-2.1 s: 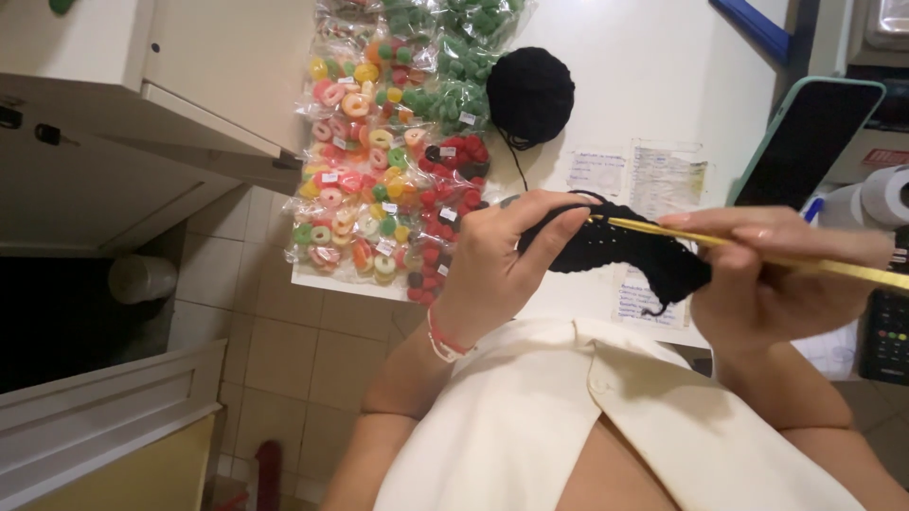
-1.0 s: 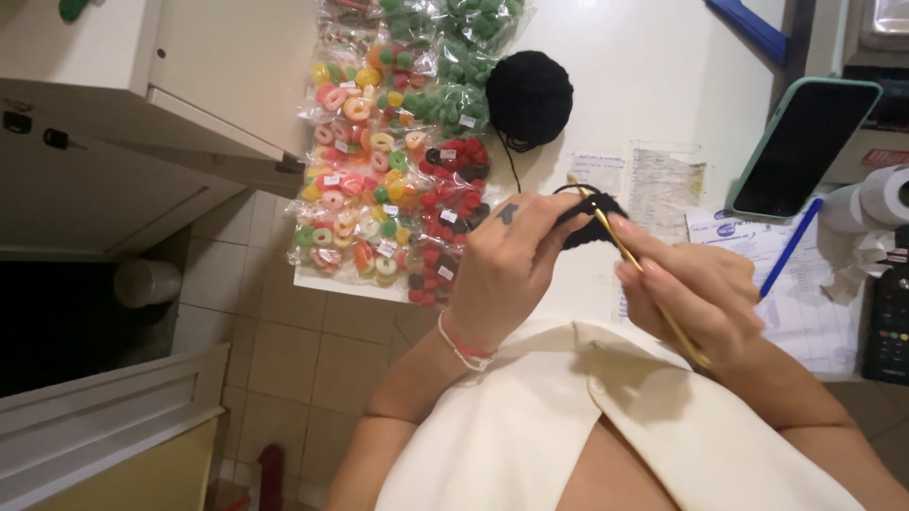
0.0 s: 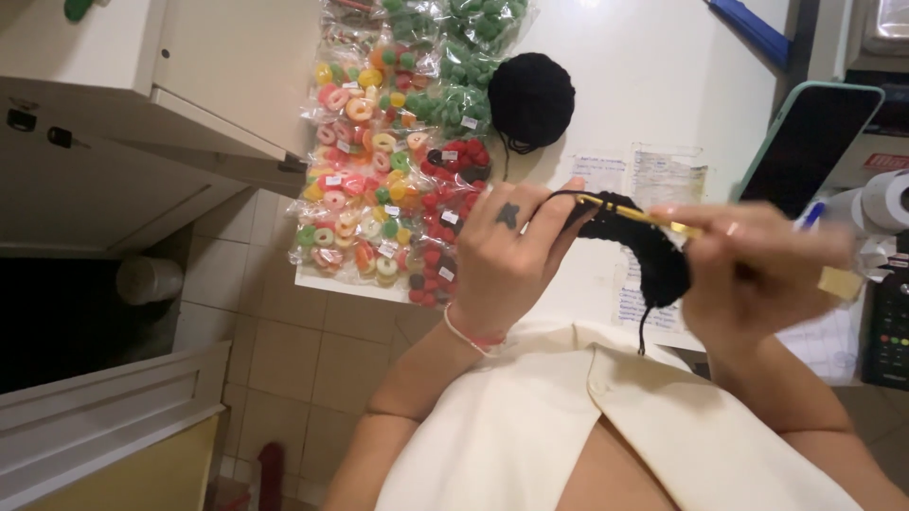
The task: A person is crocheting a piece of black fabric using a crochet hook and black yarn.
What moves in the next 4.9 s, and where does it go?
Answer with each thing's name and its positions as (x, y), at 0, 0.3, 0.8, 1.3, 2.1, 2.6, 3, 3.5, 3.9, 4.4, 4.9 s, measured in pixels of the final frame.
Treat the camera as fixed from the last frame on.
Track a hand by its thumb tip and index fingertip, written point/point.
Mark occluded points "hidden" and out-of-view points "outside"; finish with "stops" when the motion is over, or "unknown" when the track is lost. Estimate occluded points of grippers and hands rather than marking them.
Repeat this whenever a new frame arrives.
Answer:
gold crochet hook: (714, 241) (691, 226) (726, 156) (742, 198) (719, 206) (731, 209) (704, 215) (729, 174) (662, 193) (755, 203) (646, 249)
black crocheted fabric piece: (636, 238) (638, 241) (639, 258) (630, 243) (632, 237) (647, 239) (642, 247) (629, 278) (618, 272) (641, 259) (603, 228)
left hand: (589, 202)/(572, 192) (603, 219)/(611, 192) (588, 242)/(603, 236) (593, 226)/(572, 217) (588, 225)/(590, 230) (593, 208)/(579, 201) (606, 238)/(620, 200) (587, 267)/(602, 258) (603, 251)/(587, 257) (581, 223)/(591, 239) (607, 235)/(596, 225)
right hand: (698, 238)/(738, 240) (687, 227)/(708, 216) (751, 135)/(735, 140) (746, 188)/(761, 183) (725, 203)/(750, 199) (734, 198)/(766, 197) (705, 218)/(733, 201) (746, 159)/(744, 163) (683, 178)/(672, 196) (774, 192)/(798, 175) (629, 251)/(654, 247)

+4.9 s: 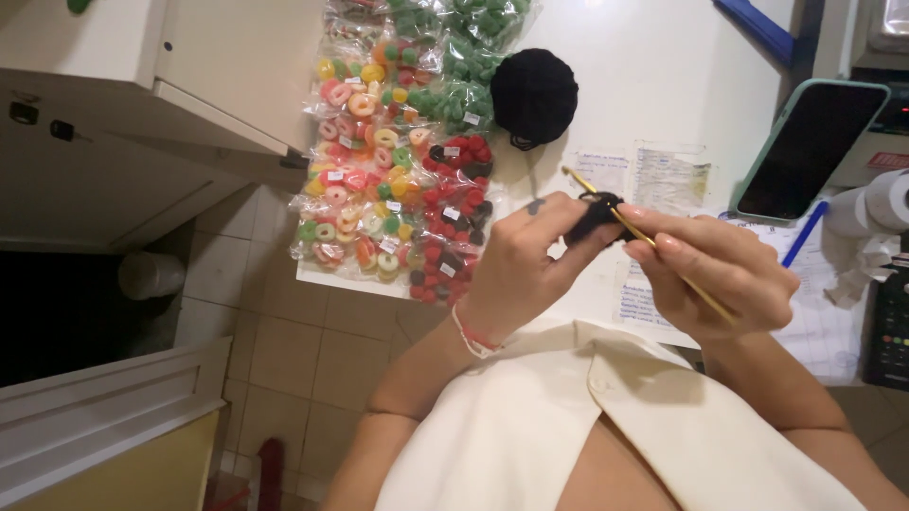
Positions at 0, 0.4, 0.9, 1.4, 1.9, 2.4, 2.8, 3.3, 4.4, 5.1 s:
gold crochet hook: (650, 244) (760, 191) (689, 260) (749, 181) (725, 170) (702, 276) (747, 200) (729, 202) (720, 137) (731, 225)
black crocheted fabric piece: (608, 223) (646, 240) (625, 225) (648, 268) (642, 254) (623, 225) (633, 238) (642, 227) (639, 236) (627, 221)
left hand: (612, 230)/(600, 220) (591, 224)/(593, 232) (592, 217)/(593, 191) (607, 261)/(623, 246) (601, 240)/(603, 232) (594, 219)/(589, 204) (597, 225)/(598, 229) (600, 201)/(589, 180) (592, 223)/(606, 218) (598, 203)/(598, 194)
right hand: (634, 246)/(659, 242) (783, 171)/(792, 180) (674, 259)/(687, 253) (776, 165)/(767, 177) (749, 147)/(745, 171) (670, 277)/(686, 260) (752, 199)/(766, 184) (735, 199)/(757, 188) (742, 109)/(735, 132) (713, 222)/(740, 213)

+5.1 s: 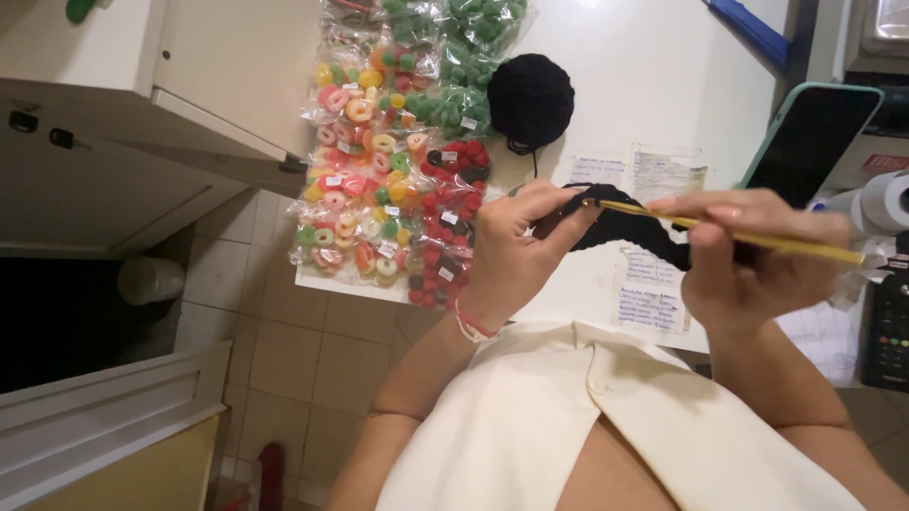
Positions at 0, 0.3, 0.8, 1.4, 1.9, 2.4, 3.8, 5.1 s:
gold crochet hook: (724, 230) (672, 271) (693, 248) (703, 206) (708, 183) (650, 228) (729, 179) (697, 274)
black crocheted fabric piece: (622, 226) (606, 216) (614, 218) (629, 225) (643, 238) (625, 226) (584, 243) (596, 214)
left hand: (593, 208)/(593, 199) (582, 203)/(584, 184) (581, 206)/(575, 193) (592, 214)/(592, 202) (603, 220)/(586, 207) (600, 209)/(599, 199) (598, 234)/(605, 231) (601, 222)/(604, 187)
right hand: (707, 227)/(734, 218) (648, 269)/(674, 265) (675, 248)/(694, 238) (711, 205)/(729, 195) (727, 167)/(738, 181) (634, 238)/(653, 216) (743, 164)/(755, 167) (686, 289)/(662, 246)

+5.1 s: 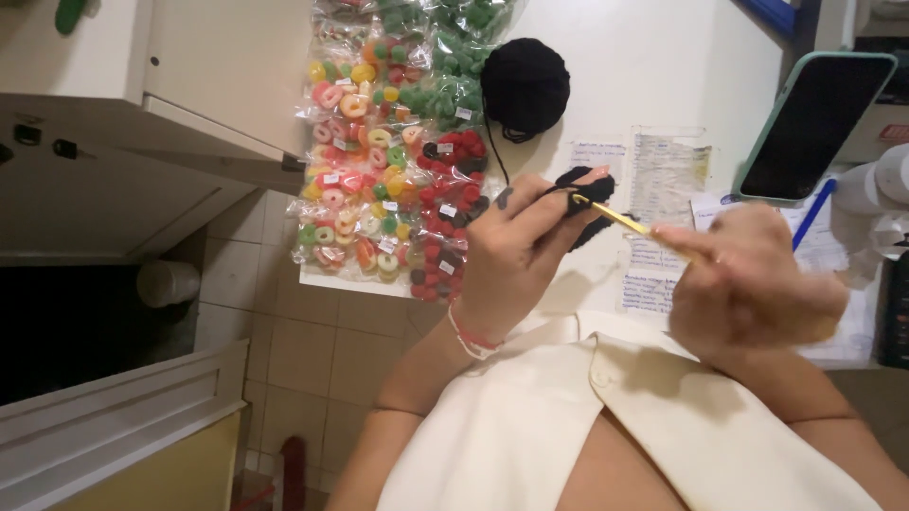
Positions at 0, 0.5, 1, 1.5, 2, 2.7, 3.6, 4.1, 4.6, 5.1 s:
gold crochet hook: (699, 258) (648, 272) (676, 232) (768, 201) (724, 251) (761, 174) (661, 229) (720, 163) (659, 197) (635, 204)
black crocheted fabric piece: (585, 203) (591, 204) (616, 246) (593, 239) (606, 204) (580, 263) (588, 247) (563, 252) (598, 219) (595, 229)
left hand: (591, 211)/(592, 175) (581, 207)/(595, 174) (607, 219)/(618, 186) (601, 220)/(613, 191) (596, 200)/(599, 171) (593, 230)/(621, 221) (608, 213)/(614, 186) (580, 217)/(594, 197) (588, 229)/(587, 163) (604, 212)/(551, 232)
right hand: (688, 274)/(663, 232) (648, 280)/(669, 278) (668, 242)/(696, 226) (776, 179)/(805, 185) (736, 256)/(752, 239) (774, 159)/(782, 160) (642, 234)/(674, 229) (734, 149)/(749, 162) (677, 197)/(665, 190) (609, 220)/(635, 205)

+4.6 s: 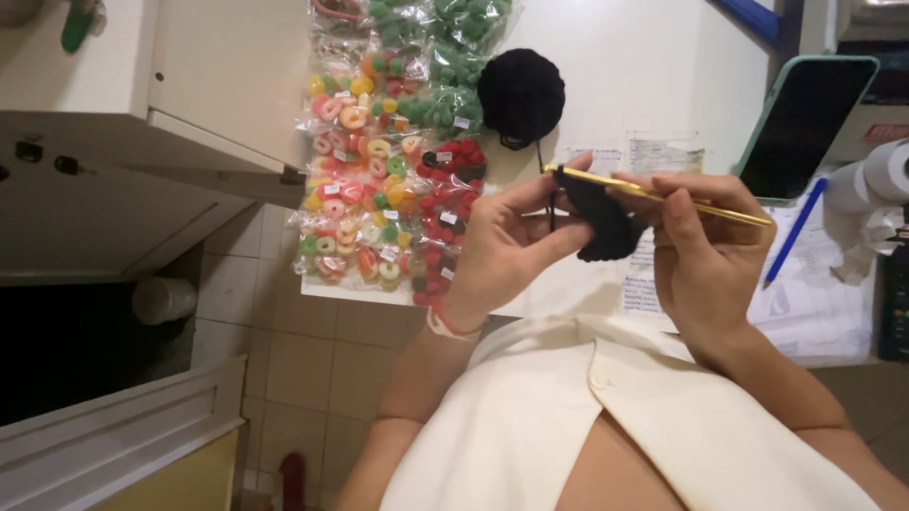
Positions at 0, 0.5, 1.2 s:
gold crochet hook: (659, 196) (635, 204) (706, 142)
black crocheted fabric piece: (599, 219) (597, 229) (613, 187)
left hand: (591, 229)/(587, 165) (606, 212)/(554, 233) (531, 209)/(549, 212)
right hand: (676, 195)/(664, 188) (610, 220)/(635, 205) (695, 142)/(722, 153)

